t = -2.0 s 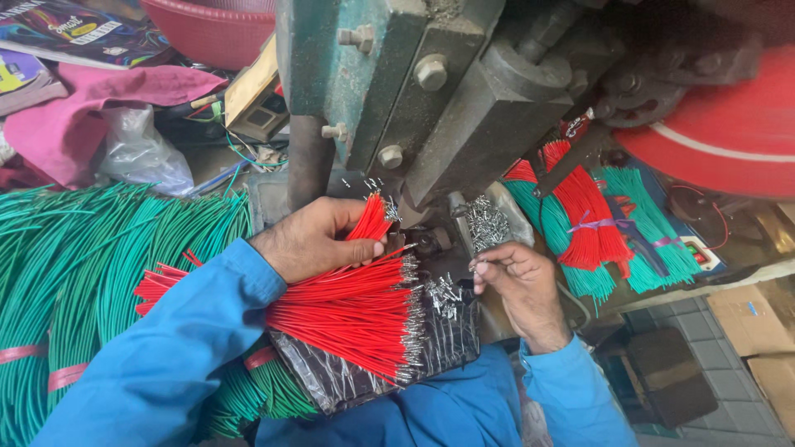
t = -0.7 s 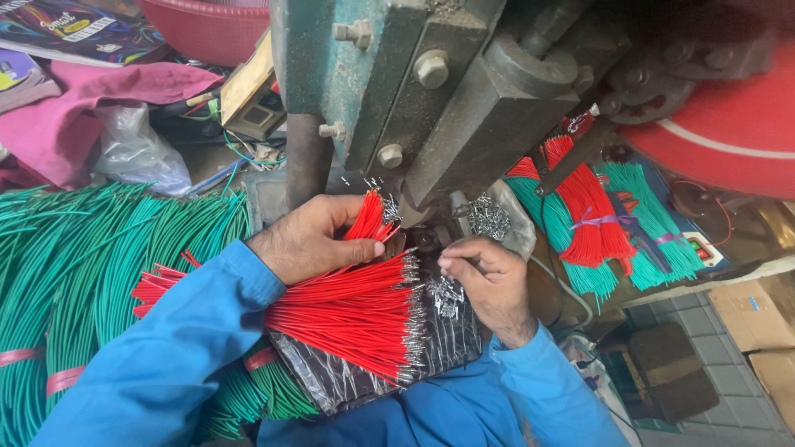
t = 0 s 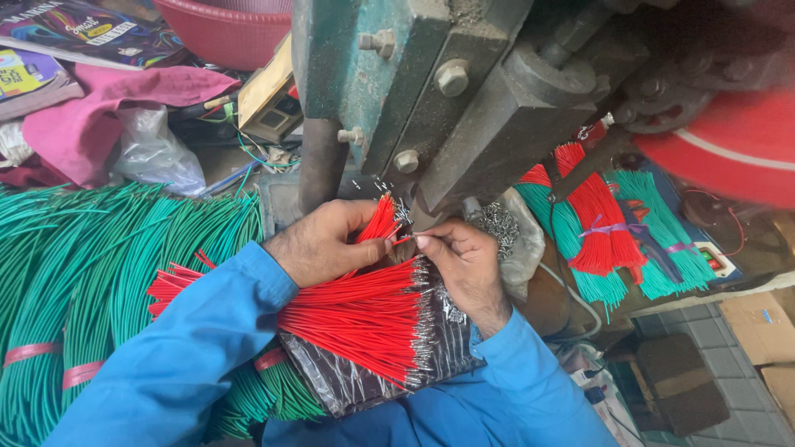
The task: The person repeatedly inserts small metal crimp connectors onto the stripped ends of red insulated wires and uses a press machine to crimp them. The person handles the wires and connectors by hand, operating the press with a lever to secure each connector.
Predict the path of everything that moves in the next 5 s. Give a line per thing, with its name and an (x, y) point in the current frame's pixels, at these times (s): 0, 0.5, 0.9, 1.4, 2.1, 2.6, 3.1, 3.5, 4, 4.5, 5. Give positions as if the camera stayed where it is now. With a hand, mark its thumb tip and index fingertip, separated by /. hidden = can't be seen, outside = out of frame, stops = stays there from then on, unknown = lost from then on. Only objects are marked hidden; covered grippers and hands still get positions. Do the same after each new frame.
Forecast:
bundle of red wires: (379, 223) (381, 224) (387, 227) (390, 232) (392, 230) (391, 230) (391, 230) (393, 230) (389, 226) (381, 218) (377, 217)

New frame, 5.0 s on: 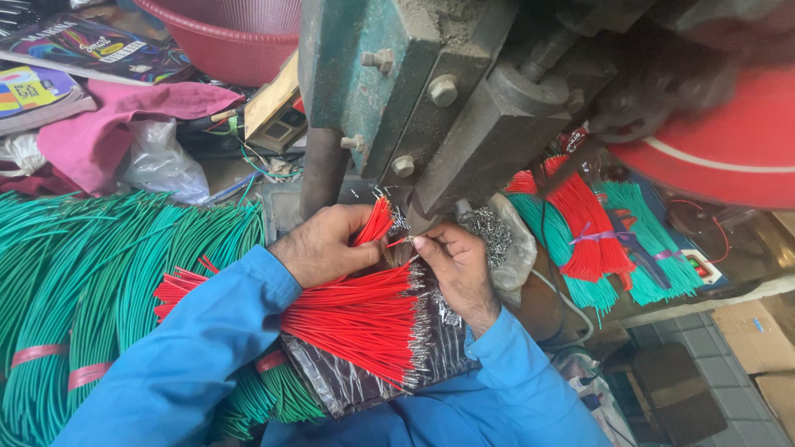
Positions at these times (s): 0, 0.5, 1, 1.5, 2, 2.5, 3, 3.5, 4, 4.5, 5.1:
small metal crimp connector: hidden hidden (441, 288) (451, 262) (408, 239) (400, 240) hidden hidden hidden hidden hidden
small metal crimp connector: hidden hidden hidden hidden hidden hidden hidden (446, 276) (399, 241) hidden hidden
right hand: (418, 242)/(411, 238) (423, 253)/(419, 245) (447, 292)/(442, 283) (453, 258)/(454, 251) (431, 241)/(425, 233) (411, 245)/(407, 243) (442, 262)/(433, 257) (448, 271)/(447, 265) (409, 244)/(404, 241) (412, 253)/(404, 246) (450, 268)/(446, 261)

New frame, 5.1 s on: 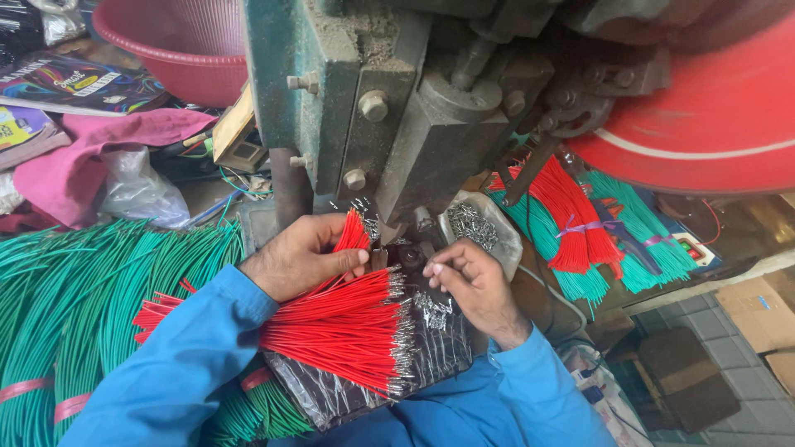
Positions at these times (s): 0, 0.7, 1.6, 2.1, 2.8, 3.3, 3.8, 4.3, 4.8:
small metal crimp connector: (429, 266) (389, 246) (380, 248) hidden hidden hidden hidden hidden hidden
small metal crimp connector: hidden hidden hidden (421, 294) (445, 264) (395, 248) (383, 248) hidden hidden
left hand: (365, 258)/(365, 258) (366, 261)/(371, 252) (358, 257)/(365, 253) (368, 269)/(371, 256) (366, 261)/(372, 253) (364, 254)/(373, 248) (362, 257)/(371, 250) (367, 277)/(365, 258) (367, 257)/(374, 249)
right hand: (438, 271)/(434, 264) (399, 250)/(396, 246) (391, 250)/(386, 245) (428, 299)/(432, 288) (453, 268)/(448, 253) (404, 253)/(399, 244) (396, 251)/(391, 247) (434, 274)/(422, 267) (439, 284)/(437, 282)

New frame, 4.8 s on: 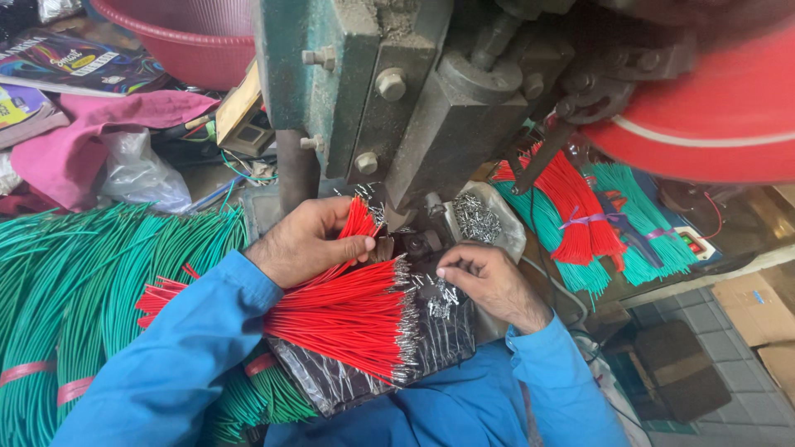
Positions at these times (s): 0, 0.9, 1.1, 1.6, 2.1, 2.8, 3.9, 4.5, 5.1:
small metal crimp connector: (439, 274) (398, 237) (390, 237) hidden hidden hidden hidden hidden hidden
small metal crimp connector: hidden hidden hidden hidden hidden (418, 281) (438, 276) (399, 240) (390, 237)
left hand: (370, 246)/(377, 238) (371, 245)/(376, 240) (371, 243)/(379, 237) (369, 244)/(372, 241) (377, 263)/(374, 249) (373, 265)/(373, 242) (373, 245)/(377, 243) stops
right hand: (441, 274)/(438, 271) (413, 240)/(407, 230) (401, 240)/(396, 237) (400, 239)/(396, 240) (436, 283)/(431, 271) (424, 282)/(424, 278) (445, 276)/(434, 263) (410, 245)/(400, 237) (399, 239)/(396, 237)

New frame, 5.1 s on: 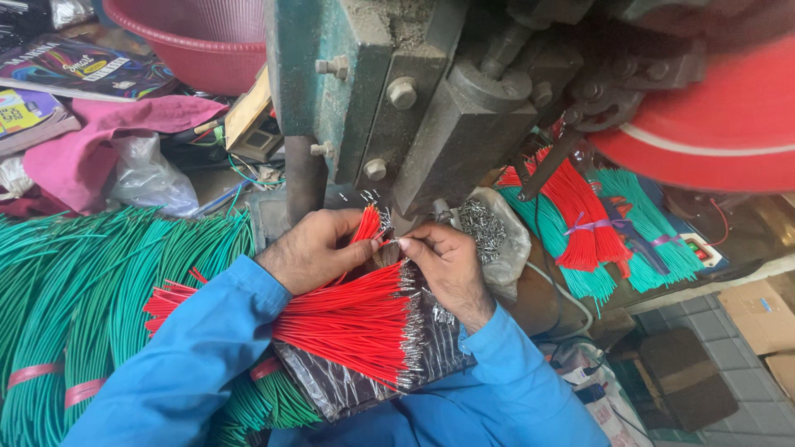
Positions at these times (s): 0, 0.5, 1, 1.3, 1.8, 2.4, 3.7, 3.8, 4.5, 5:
bundle of red wires: (366, 227) (364, 226) (363, 227) (366, 228) (367, 227) (362, 228) (371, 248) (373, 243) (366, 234) (365, 234)
small metal crimp connector: hidden hidden (425, 280) (426, 252) (395, 241) (396, 249) hidden hidden hidden hidden
left hand: (373, 250)/(378, 241) (375, 248)/(381, 240) (376, 249)/(384, 240) (379, 249)/(385, 248) (376, 247)/(381, 244) (377, 250)/(381, 245) (381, 273)/(382, 267) (377, 260)/(382, 265) (375, 260)/(383, 251) (374, 260)/(388, 247)
right hand: (404, 244)/(401, 241) (413, 256)/(407, 244) (433, 285)/(433, 280) (436, 248)/(432, 240) (404, 243)/(402, 243) (415, 256)/(408, 246) (452, 286)/(449, 274) (452, 287)/(447, 269) (452, 284)/(449, 270) (457, 283)/(454, 275)

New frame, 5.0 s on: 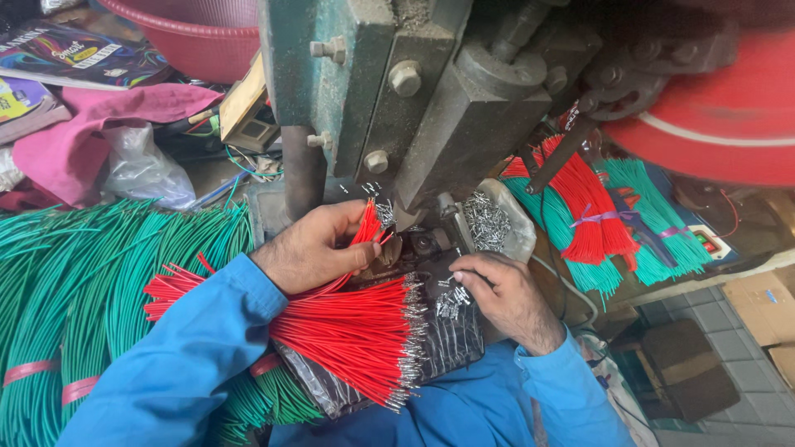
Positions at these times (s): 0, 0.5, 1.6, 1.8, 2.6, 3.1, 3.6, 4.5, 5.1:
small metal crimp connector: (451, 276) (446, 264) (448, 263) (444, 256) (407, 235) (408, 234) (412, 234) stops
left hand: (376, 254)/(389, 241) (376, 254)/(384, 247) (379, 260)/(387, 250) (380, 260)/(387, 252) (382, 253)/(394, 242) (382, 251)/(398, 236) (381, 254)/(389, 235) (381, 259)/(389, 251) (378, 266)/(389, 258)
right hand: (460, 276)/(457, 269) (451, 270)/(447, 255) (454, 264)/(449, 256) (453, 263)/(454, 245) (417, 239)/(413, 229) (419, 237)/(413, 230) stops

